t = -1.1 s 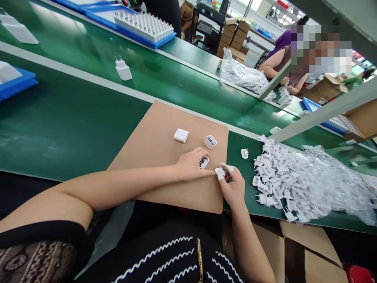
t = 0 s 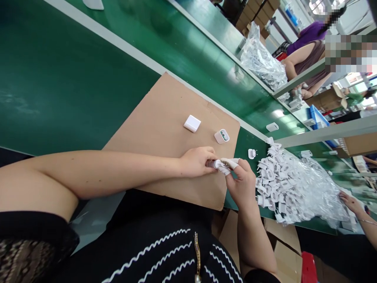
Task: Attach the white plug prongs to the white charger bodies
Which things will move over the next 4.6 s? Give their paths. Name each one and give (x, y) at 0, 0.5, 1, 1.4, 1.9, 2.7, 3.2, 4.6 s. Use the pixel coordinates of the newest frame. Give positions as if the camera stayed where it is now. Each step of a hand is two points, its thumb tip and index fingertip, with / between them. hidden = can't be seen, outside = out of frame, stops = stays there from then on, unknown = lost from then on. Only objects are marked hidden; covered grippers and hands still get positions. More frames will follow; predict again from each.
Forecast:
white charger body: (216, 164) (217, 165) (232, 102) (221, 88) (203, 79) stops
white charger body: (272, 127) (272, 127) (272, 127) (272, 127) (266, 117) (235, 166) (230, 164) (179, 49)
white plug prong cap: (221, 165) (223, 168) (239, 99) (225, 84) (205, 71) stops
white plug prong cap: (252, 154) (252, 154) (252, 155) (260, 154) (254, 155) (235, 164) (229, 162) (180, 36)
left hand: (218, 170)/(218, 168) (219, 170)/(217, 168) (228, 108)/(223, 103) (222, 97)/(213, 72) (250, 119)/(252, 111) (227, 167)/(225, 162) (226, 167)/(223, 164) (219, 145)/(233, 133)
right hand: (227, 167)/(222, 162) (224, 167)/(220, 161) (249, 154)/(254, 151) (257, 155)/(255, 153) (250, 154)/(249, 151) (238, 168)/(233, 158) (235, 166)/(225, 161) (264, 144)/(264, 139)

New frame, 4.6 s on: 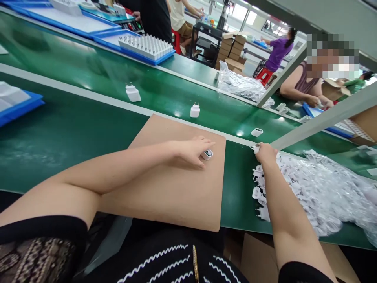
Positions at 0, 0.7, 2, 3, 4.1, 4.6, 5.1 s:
white charger body: (207, 154) (206, 172) (202, 171) (153, 96) stops
white charger body: (257, 132) (257, 132) (257, 132) (218, 120) (197, 173) (199, 173) (205, 169)
white plug prong cap: (257, 149) (219, 178) (201, 171) (69, 67) stops
white plug prong cap: hidden hidden hidden (251, 156) (207, 173) (223, 166) (251, 133)
left hand: (204, 160)/(216, 147) (210, 178)/(210, 170) (210, 173)/(209, 170) (216, 124)/(216, 118) (206, 180)/(206, 175) (204, 181)/(210, 169) (204, 178)/(208, 168)
right hand: (256, 151)/(255, 146) (223, 170)/(227, 163) (216, 171)/(217, 156) (254, 159)/(250, 154) (210, 174)/(206, 168) (220, 165)/(224, 160) (247, 133)/(256, 135)

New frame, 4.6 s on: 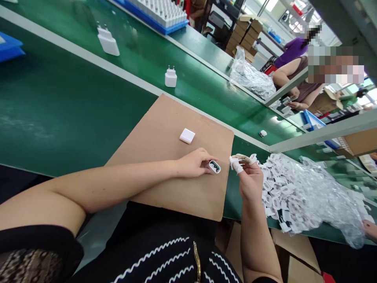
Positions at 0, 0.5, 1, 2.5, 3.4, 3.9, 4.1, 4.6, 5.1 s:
white charger body: (214, 167) (215, 165) (209, 167) (207, 159) (204, 101) (189, 93) stops
white charger body: (187, 136) (187, 136) (187, 136) (187, 136) (187, 136) (191, 140) (207, 150) (202, 150) (199, 149)
white plug prong cap: (234, 163) (258, 132) hidden hidden hidden hidden hidden hidden hidden
white plug prong cap: hidden hidden hidden (212, 160) (205, 97) (190, 87) stops
white plug prong cap: hidden hidden hidden hidden (254, 156) (237, 161) (237, 164) (209, 151) (199, 147)
left hand: (212, 174)/(218, 163) (211, 171)/(216, 161) (208, 171)/(211, 161) (211, 164)/(211, 162) (207, 106)/(205, 98) (192, 150)/(198, 141) (208, 155)/(208, 140) (206, 157)/(208, 151) (204, 156)/(202, 153)
right hand: (232, 161)/(235, 156) (255, 131)/(261, 134) unknown

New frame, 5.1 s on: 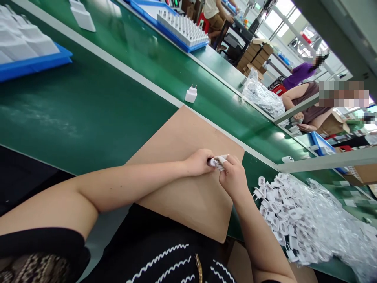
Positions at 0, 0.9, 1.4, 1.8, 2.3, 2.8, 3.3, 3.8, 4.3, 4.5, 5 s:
white charger body: (213, 162) (225, 123) (222, 116) (220, 109) stops
white charger body: (287, 160) (287, 160) (287, 160) (287, 160) (269, 157) (232, 165) (232, 171) (228, 172) stops
white plug prong cap: (217, 163) (230, 120) (223, 110) (217, 101) stops
white plug prong cap: hidden (259, 184) (237, 171) (225, 176) (219, 169) (245, 171) (243, 175) (232, 173) (229, 171) stops
left hand: (216, 169)/(214, 166) (222, 126)/(219, 120) unknown
right hand: (225, 168)/(216, 164) (261, 192)/(260, 186) (242, 181)/(248, 180) (232, 183)/(232, 176) (229, 182)/(230, 173) (252, 176)/(250, 168) (244, 175)/(247, 167) (239, 176)/(235, 169) (237, 175)/(231, 174) (239, 174)/(232, 169) (237, 175)/(230, 173)

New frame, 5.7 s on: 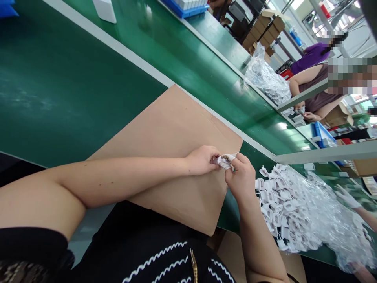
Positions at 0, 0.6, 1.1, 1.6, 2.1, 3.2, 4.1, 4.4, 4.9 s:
white charger body: (219, 160) (221, 126) (195, 79) (174, 64) stops
white charger body: hidden hidden (329, 183) (329, 183) (329, 183) (329, 183) (329, 183) (329, 183) (269, 135)
white plug prong cap: (223, 161) (224, 122) (196, 75) (173, 55) stops
white plug prong cap: hidden hidden hidden hidden hidden hidden (256, 184) (259, 186) (250, 201)
left hand: (221, 167)/(218, 164) (222, 134)/(220, 128) (212, 87)/(205, 83) (220, 155)/(225, 138) (242, 193)/(265, 170) (255, 207)/(271, 180) (207, 156)/(210, 131) (235, 146)/(226, 137) (271, 143)/(264, 131)
right hand: (230, 165)/(223, 165) (222, 156)/(229, 148) (212, 157)/(221, 149) (236, 193)/(252, 182) (254, 206)/(267, 197) (266, 210)/(269, 206) (258, 194)/(250, 182) (259, 200)/(249, 188) (251, 209)/(250, 203)

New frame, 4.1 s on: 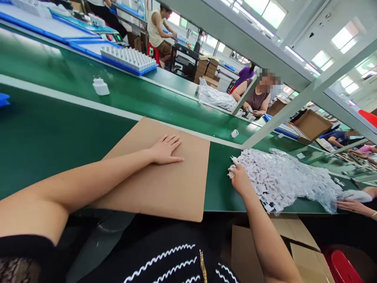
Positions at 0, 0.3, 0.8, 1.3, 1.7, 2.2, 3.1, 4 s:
white charger body: (235, 134) (235, 134) (227, 131) (206, 150) (187, 154) (183, 155) (183, 150) (183, 154)
white plug prong cap: (232, 170) (235, 170) (231, 184) (224, 166) (206, 159) (188, 156) (190, 149) (190, 156)
left hand: (183, 160)/(182, 142) (203, 146)/(196, 142) (233, 136)/(226, 130) (204, 155)/(208, 150) (190, 165)/(191, 156) (189, 163)/(189, 161) (190, 157)/(192, 149) (190, 162)/(190, 159)
right hand: (236, 176)/(228, 171) (238, 181)/(228, 175) (233, 189)/(231, 185) (227, 166)/(223, 164) (204, 159)/(205, 156) (192, 156)/(187, 152) (191, 154)/(203, 144) (190, 157)/(189, 152)

